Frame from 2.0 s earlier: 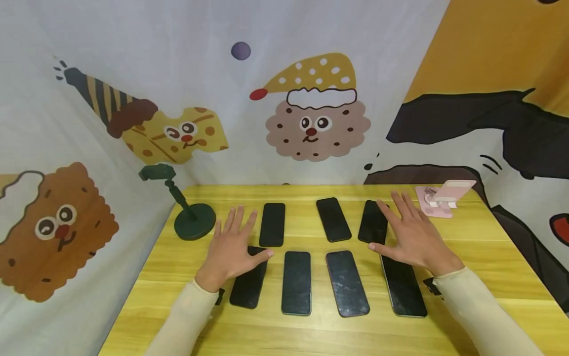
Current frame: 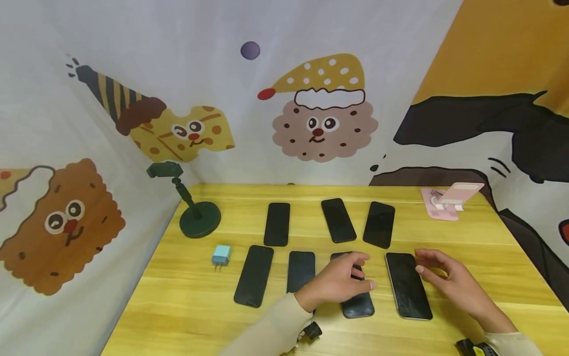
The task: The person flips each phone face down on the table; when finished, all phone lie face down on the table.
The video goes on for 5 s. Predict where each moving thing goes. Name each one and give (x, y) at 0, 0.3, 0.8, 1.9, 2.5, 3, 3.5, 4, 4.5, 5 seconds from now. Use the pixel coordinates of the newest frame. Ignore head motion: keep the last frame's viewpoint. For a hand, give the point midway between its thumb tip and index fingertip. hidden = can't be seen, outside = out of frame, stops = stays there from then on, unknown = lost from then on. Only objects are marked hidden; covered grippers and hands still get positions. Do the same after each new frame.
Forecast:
white-backed smartphone: (409, 285) (409, 285) (409, 285) (404, 280) (415, 281) (420, 281) (423, 279) (417, 279) (418, 284) (418, 285)
left hand: (375, 271) (393, 279) (402, 283) (402, 273) (411, 272) (408, 275) (413, 272) (409, 271) (407, 278) (404, 277)
right hand: (418, 259) (421, 264) (423, 267) (413, 271) (412, 265) (420, 264) (427, 264) (424, 266) (425, 272) (425, 274)

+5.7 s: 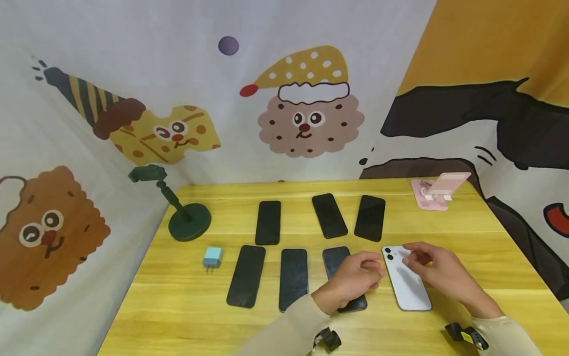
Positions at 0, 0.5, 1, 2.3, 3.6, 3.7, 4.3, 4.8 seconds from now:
pink-backed smartphone: (343, 278) (343, 278) (343, 278) (343, 274) (354, 272) (354, 270) stops
left hand: (386, 267) (361, 263) (335, 268) (336, 264) (351, 267) (347, 265) (341, 265) (340, 265)
right hand: (405, 257) (377, 249) (359, 259) (351, 267) (361, 257) stops

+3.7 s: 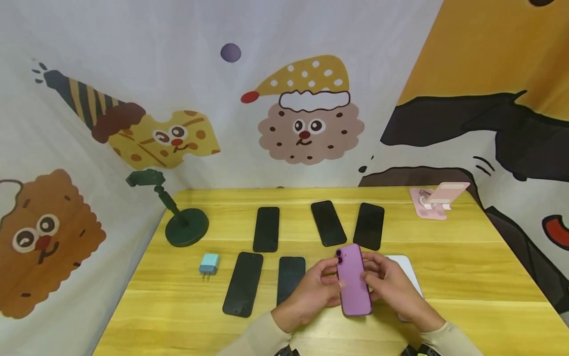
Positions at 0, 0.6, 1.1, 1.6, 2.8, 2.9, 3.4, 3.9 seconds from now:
left hand: (346, 273) (340, 273) (339, 273) (342, 279) (325, 275) (320, 274) (292, 269) (281, 270)
right hand: (360, 265) (361, 263) (359, 267) (359, 274) (345, 264) (341, 263) (318, 263) (307, 266)

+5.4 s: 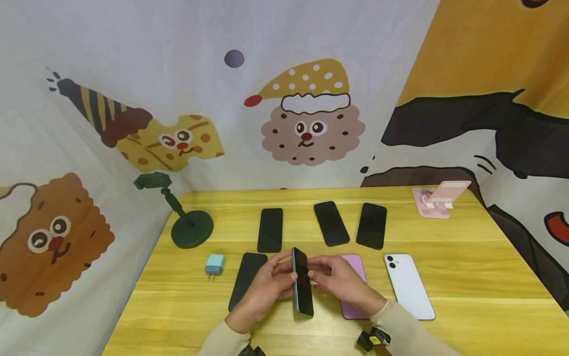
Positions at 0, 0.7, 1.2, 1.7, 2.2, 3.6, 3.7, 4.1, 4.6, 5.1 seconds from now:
blue-backed smartphone: (302, 282) (313, 282) (314, 279) (312, 277) (310, 280) (311, 289) stops
left hand: (297, 264) (314, 267) (302, 267) (304, 269) (302, 272) (300, 276) (297, 273) (280, 265) (253, 260) (240, 263)
right hand: (309, 269) (311, 265) (317, 262) (317, 261) (320, 262) (322, 269) (321, 268) (308, 262) (285, 256) (266, 264)

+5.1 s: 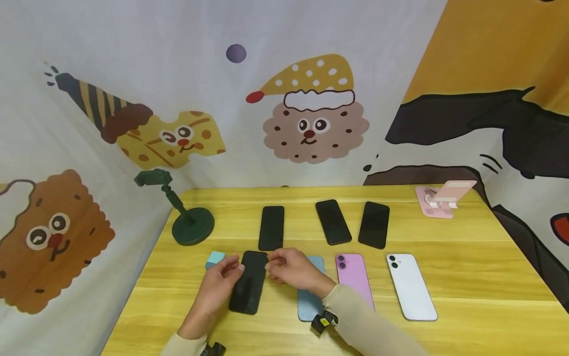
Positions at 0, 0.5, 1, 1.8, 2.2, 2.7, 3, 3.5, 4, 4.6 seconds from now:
black smartphone: (249, 282) (250, 282) (250, 279) (260, 277) (266, 278) (274, 278) (272, 273) (270, 271) (267, 281) (268, 287)
left hand: (241, 262) (241, 263) (240, 260) (258, 259) (268, 260) (270, 266) (260, 261) (264, 264) (259, 270) (260, 277)
right hand: (267, 263) (264, 266) (265, 268) (267, 266) (270, 261) (273, 264) (273, 260) (273, 258) (276, 267) (280, 269)

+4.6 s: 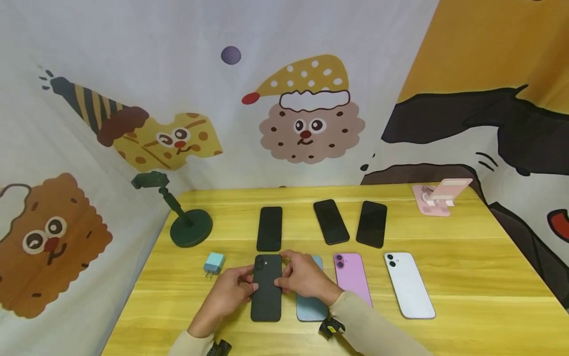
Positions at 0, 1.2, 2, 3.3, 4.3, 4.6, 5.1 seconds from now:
black smartphone: (269, 228) (269, 228) (269, 229) (272, 225) (283, 225) (283, 222) (281, 220)
left hand: (258, 278) (258, 251) (260, 225) (266, 217) (286, 221) (275, 219) (273, 217)
right hand: (278, 270) (282, 243) (282, 227) (281, 225) (287, 215) stops

